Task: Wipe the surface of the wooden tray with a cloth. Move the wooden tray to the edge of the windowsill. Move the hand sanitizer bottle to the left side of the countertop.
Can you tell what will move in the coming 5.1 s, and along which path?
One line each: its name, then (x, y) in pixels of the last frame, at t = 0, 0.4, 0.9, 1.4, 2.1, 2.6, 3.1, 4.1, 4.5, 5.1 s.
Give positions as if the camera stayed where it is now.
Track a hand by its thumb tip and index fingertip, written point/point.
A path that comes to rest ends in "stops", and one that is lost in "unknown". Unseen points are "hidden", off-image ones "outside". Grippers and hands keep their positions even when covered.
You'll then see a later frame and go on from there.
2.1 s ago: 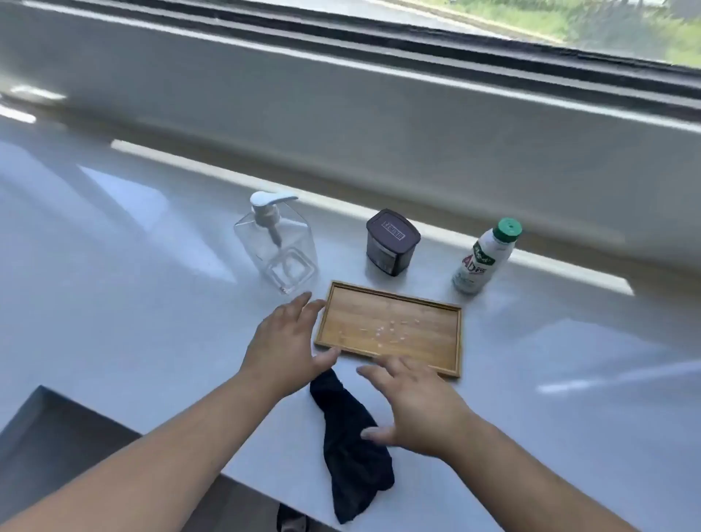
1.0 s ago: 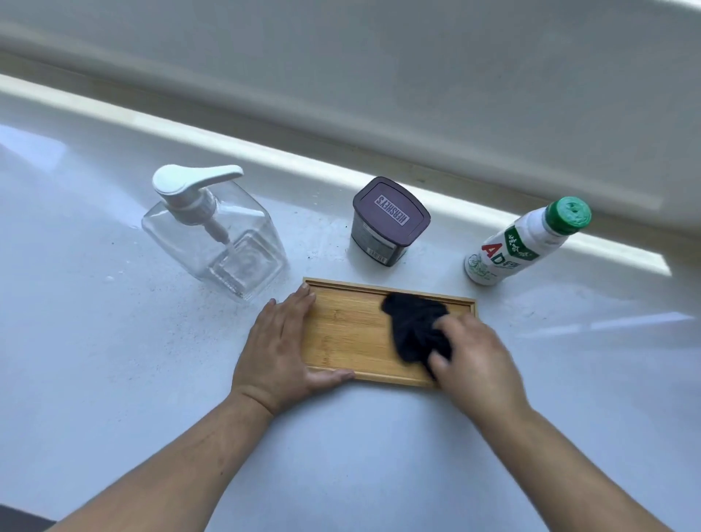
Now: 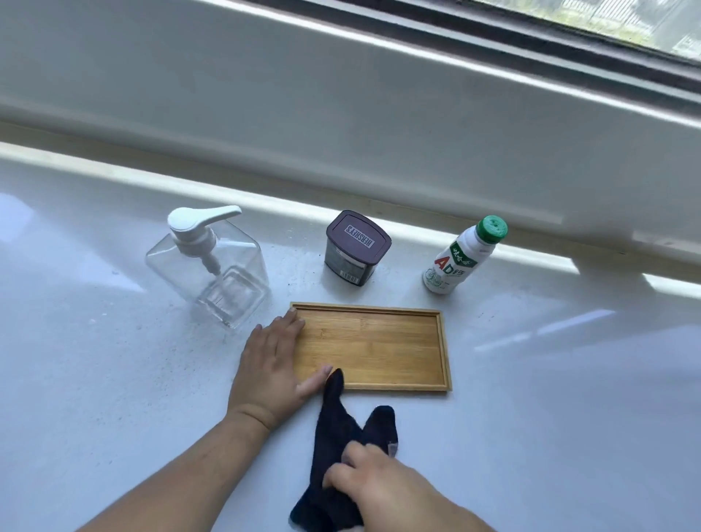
dark cloth: (337, 450) (341, 430) stops
wooden tray: (370, 348) (367, 348) (453, 363) (566, 325) (577, 273) (577, 265) stops
clear pump bottle: (212, 270) (212, 270) (212, 270) (212, 270) (212, 270) (212, 270) (212, 270) (226, 263) (63, 258) hidden
left hand: (327, 365)/(299, 326) (305, 343)/(295, 322) (412, 363)/(398, 338) (575, 312)/(561, 299) (602, 253)/(584, 250) (676, 245)/(652, 191) (339, 358)/(295, 283) (232, 292)/(170, 216) (47, 292)/outside unknown
right hand: (337, 506)/(324, 485) (451, 321)/(452, 325) (605, 353)/(555, 345) outside/(687, 312) outside/(674, 256) outside (524, 340)/(533, 281) (258, 297)/(261, 253) (127, 302)/(144, 252) unknown

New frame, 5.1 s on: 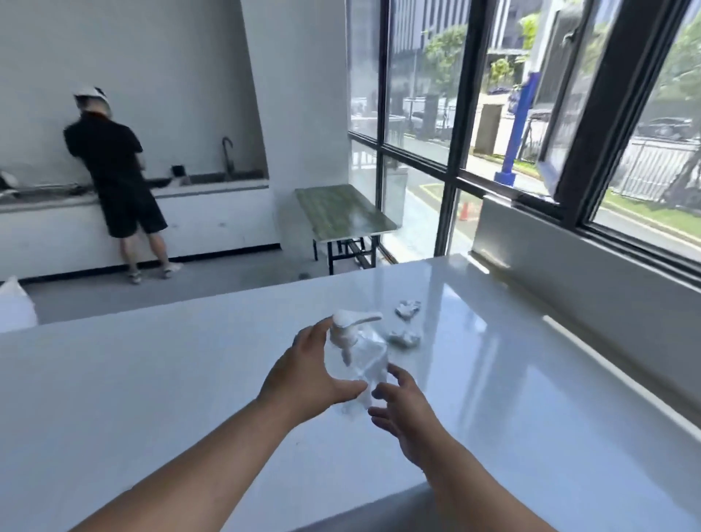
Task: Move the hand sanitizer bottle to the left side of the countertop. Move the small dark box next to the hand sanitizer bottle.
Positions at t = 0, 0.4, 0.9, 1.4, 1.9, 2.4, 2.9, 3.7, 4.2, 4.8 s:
clear pump bottle: (359, 360) (196, 388) (223, 340) (234, 333) stops
left hand: (369, 383)/(339, 316) (193, 404)/(166, 357) (228, 343)/(208, 315) (233, 333)/(216, 311) (253, 308)/(258, 280) outside/(616, 470) unknown
right hand: (378, 400)/(383, 369) (219, 411)/(233, 384) (239, 355)/(245, 347) (254, 345)/(267, 333) (277, 322)/(316, 302) outside unknown

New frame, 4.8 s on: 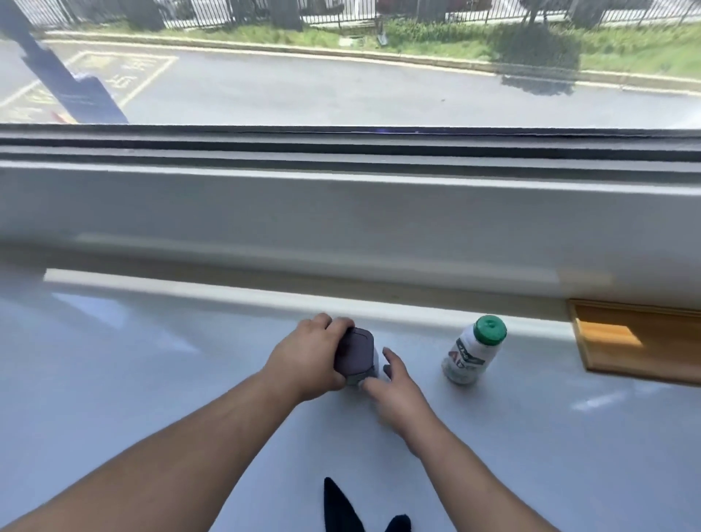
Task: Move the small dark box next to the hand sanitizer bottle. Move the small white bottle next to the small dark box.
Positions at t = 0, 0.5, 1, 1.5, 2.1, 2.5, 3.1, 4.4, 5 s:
small dark box: (357, 355) outside hidden outside outside outside stops
left hand: (340, 375)/(348, 323) outside unknown
right hand: (361, 380)/(382, 346) outside unknown

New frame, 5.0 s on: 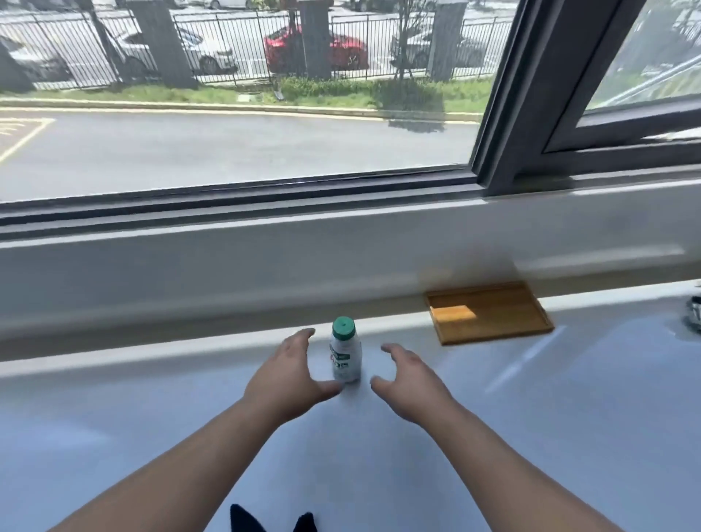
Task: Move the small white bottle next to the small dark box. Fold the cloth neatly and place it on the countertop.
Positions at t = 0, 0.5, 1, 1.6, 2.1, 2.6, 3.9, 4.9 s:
dark cloth: (254, 523) (254, 523) (254, 523) (254, 523) (254, 523) (254, 523) (254, 523) outside
small white bottle with green cap: (345, 351) (315, 347) outside hidden hidden hidden hidden hidden
left hand: (346, 382)/(311, 326) (332, 355)/(314, 342) outside unknown
right hand: (371, 376)/(384, 342) (325, 372)/(332, 348) outside unknown

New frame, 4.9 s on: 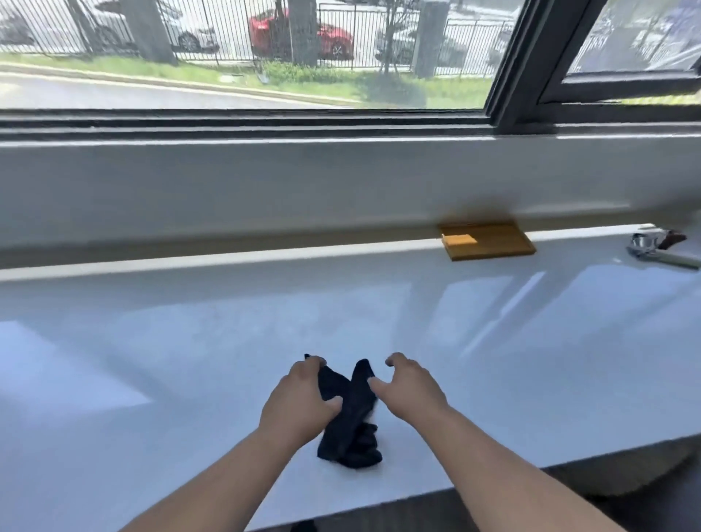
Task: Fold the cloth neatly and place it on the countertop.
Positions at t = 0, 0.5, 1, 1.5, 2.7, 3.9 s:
dark cloth: (349, 417) (342, 342) (374, 145) (396, 193) (369, 183) (345, 278)
left hand: (336, 397)/(322, 361) (348, 331)/(342, 296) (360, 164)/(359, 169) (376, 108)/(393, 131) (289, 163)/(289, 159) (332, 265)/(312, 251)
right hand: (373, 379)/(388, 361) (337, 295)/(341, 298) (384, 109)/(382, 107) (403, 217)/(363, 265) (432, 160)/(436, 167) (362, 271)/(361, 251)

